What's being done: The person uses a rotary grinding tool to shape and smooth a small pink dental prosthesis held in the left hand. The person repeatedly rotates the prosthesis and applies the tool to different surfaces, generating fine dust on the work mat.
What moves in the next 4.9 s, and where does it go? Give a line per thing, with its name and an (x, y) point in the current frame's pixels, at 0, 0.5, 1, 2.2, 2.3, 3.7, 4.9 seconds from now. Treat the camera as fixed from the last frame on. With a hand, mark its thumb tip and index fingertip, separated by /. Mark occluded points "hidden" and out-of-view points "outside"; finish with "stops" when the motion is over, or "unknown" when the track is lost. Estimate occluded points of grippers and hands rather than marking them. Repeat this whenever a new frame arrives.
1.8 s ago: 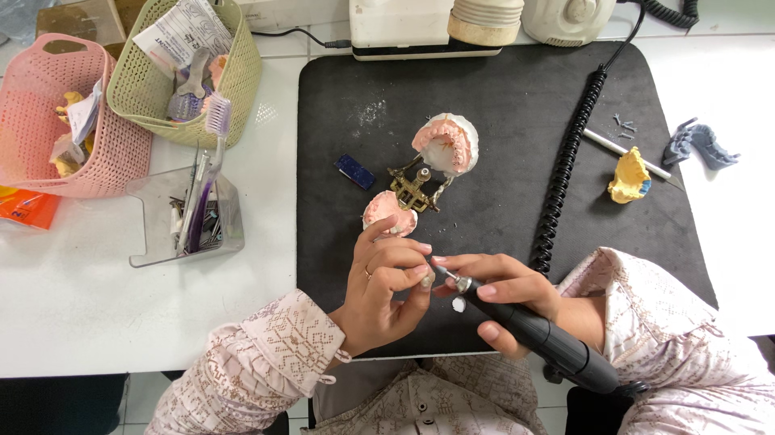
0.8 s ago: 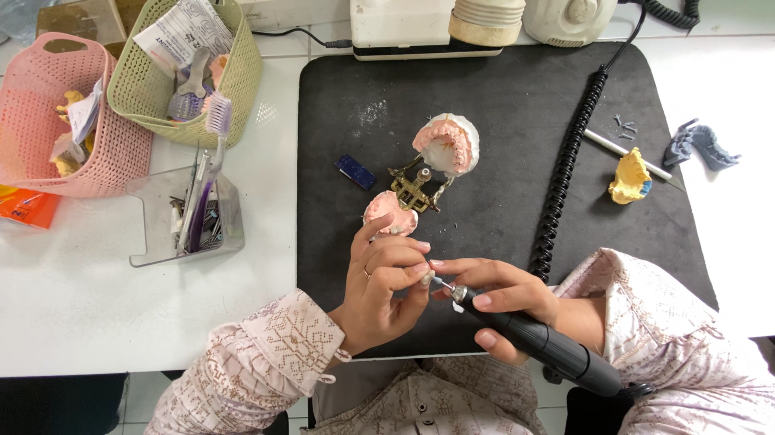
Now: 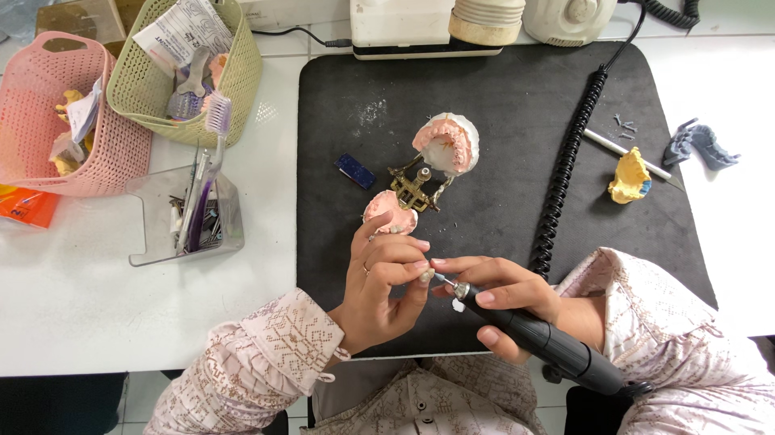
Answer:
black rotary grinding handpiece: (538, 338) (542, 324) (535, 341) (543, 291) (543, 281) (544, 304) (517, 340)
small tooth-like dental prosthesis: (426, 275) (424, 272) (430, 264) (422, 296) (418, 294) (428, 283) (428, 270)
left hand: (428, 271)/(419, 270) (423, 270)/(414, 268) (428, 266)/(420, 263) (421, 290)/(409, 292) (417, 286)/(405, 289) (430, 276)/(419, 279) (432, 265)/(417, 270)
right hand: (481, 333)/(478, 293) (486, 310)/(490, 274) (487, 341)/(490, 302) (501, 279)/(486, 237) (497, 264)/(481, 229) (502, 292)/(497, 254) (463, 317)/(466, 289)

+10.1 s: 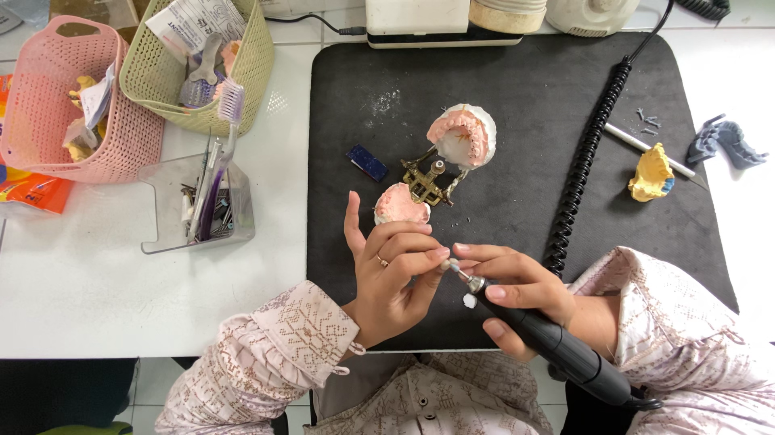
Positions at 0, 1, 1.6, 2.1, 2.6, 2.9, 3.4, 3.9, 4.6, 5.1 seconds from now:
black rotary grinding handpiece: (549, 340) (550, 336) (545, 345) (544, 350) (545, 334) (550, 338) (575, 332) (562, 352) (566, 333) (567, 333)
small tooth-like dental prosthesis: (447, 263) (450, 264) (448, 261) (442, 258) (437, 240) (441, 246) (446, 260) stops
left hand: (450, 260)/(442, 260) (451, 263)/(445, 261) (443, 259)/(441, 259) (440, 257)/(433, 252) (432, 245)/(429, 238) (448, 255)/(435, 242) (452, 269)/(442, 256) (445, 266)/(441, 251) (444, 261)/(450, 247) (442, 263)/(450, 247)
right hand: (488, 320)/(492, 288) (488, 315)/(494, 285) (487, 327)/(490, 298) (483, 325)/(485, 295) (484, 300)/(483, 269) (489, 303)/(489, 275) (507, 307)/(508, 278) (495, 315)/(502, 301) (499, 302)/(504, 285) (498, 304)/(506, 284)

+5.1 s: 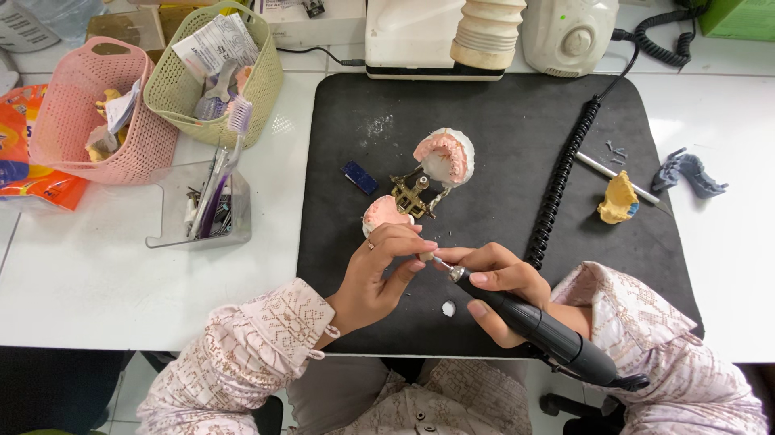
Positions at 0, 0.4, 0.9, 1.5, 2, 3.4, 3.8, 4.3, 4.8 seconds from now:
small tooth-like dental prosthesis: (426, 256) (425, 260) (424, 263) (424, 263) (426, 265) (428, 270) stops
left hand: (424, 262)/(430, 246) (424, 266)/(430, 251) (421, 269)/(429, 255) (421, 271)/(429, 256) (423, 273)/(431, 257) (431, 283)/(425, 260) (428, 283)/(426, 260) stops

